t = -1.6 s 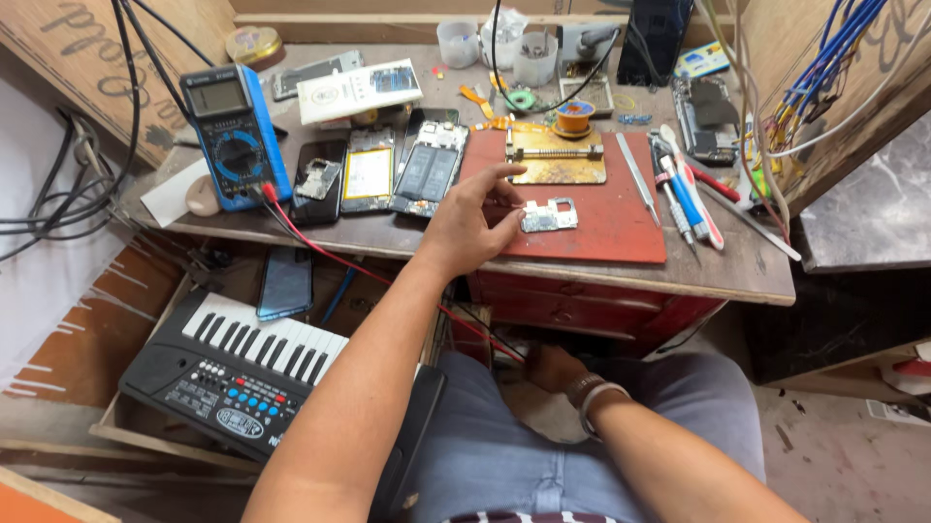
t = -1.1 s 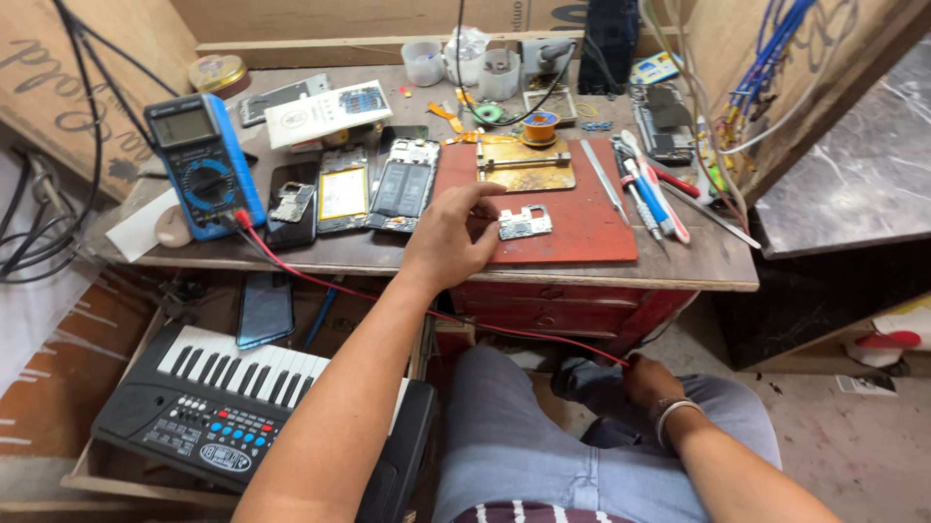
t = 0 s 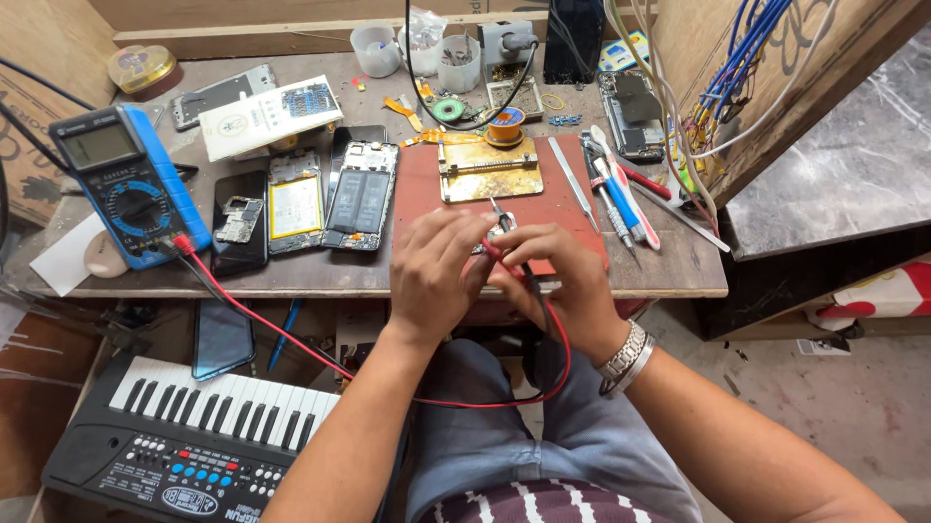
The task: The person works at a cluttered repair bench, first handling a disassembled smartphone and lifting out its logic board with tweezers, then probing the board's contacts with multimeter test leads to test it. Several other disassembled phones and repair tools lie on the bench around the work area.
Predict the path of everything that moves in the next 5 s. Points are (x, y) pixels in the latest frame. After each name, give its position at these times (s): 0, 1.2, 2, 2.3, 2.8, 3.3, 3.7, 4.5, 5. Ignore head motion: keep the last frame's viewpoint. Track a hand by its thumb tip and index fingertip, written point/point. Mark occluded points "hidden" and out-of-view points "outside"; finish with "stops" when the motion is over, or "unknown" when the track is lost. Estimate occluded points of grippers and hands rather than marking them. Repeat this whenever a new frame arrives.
red multimeter test probe: (496, 254) (457, 272) (456, 271) (449, 268) (447, 262) stops
black multimeter test probe: (528, 276) (587, 272) (585, 249) (583, 251) (580, 251) (563, 271) (560, 282) (554, 280) (553, 278)
left hand: (494, 248)/(490, 218) (484, 267)/(468, 256) (485, 262)/(471, 257) (480, 258)/(469, 254) (476, 248)/(466, 247) stops
right hand: (492, 277)/(507, 256) (557, 258)/(557, 246) (554, 246)/(549, 228) (551, 246)/(548, 227) (547, 249)/(546, 229) (532, 266)/(529, 247) (530, 276)/(529, 260) stops

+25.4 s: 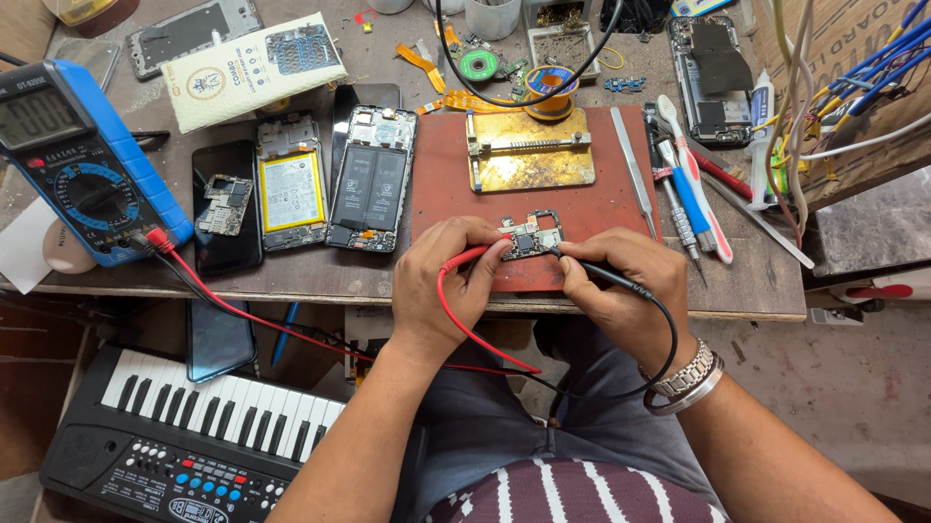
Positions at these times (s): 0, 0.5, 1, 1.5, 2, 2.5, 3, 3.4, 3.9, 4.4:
black multimeter test probe: (605, 275) (606, 275) (603, 280) (579, 295) stops
right hand: (568, 260)/(568, 247) (567, 260)/(567, 247) (569, 264)/(570, 247) (553, 271)/(577, 274) stops

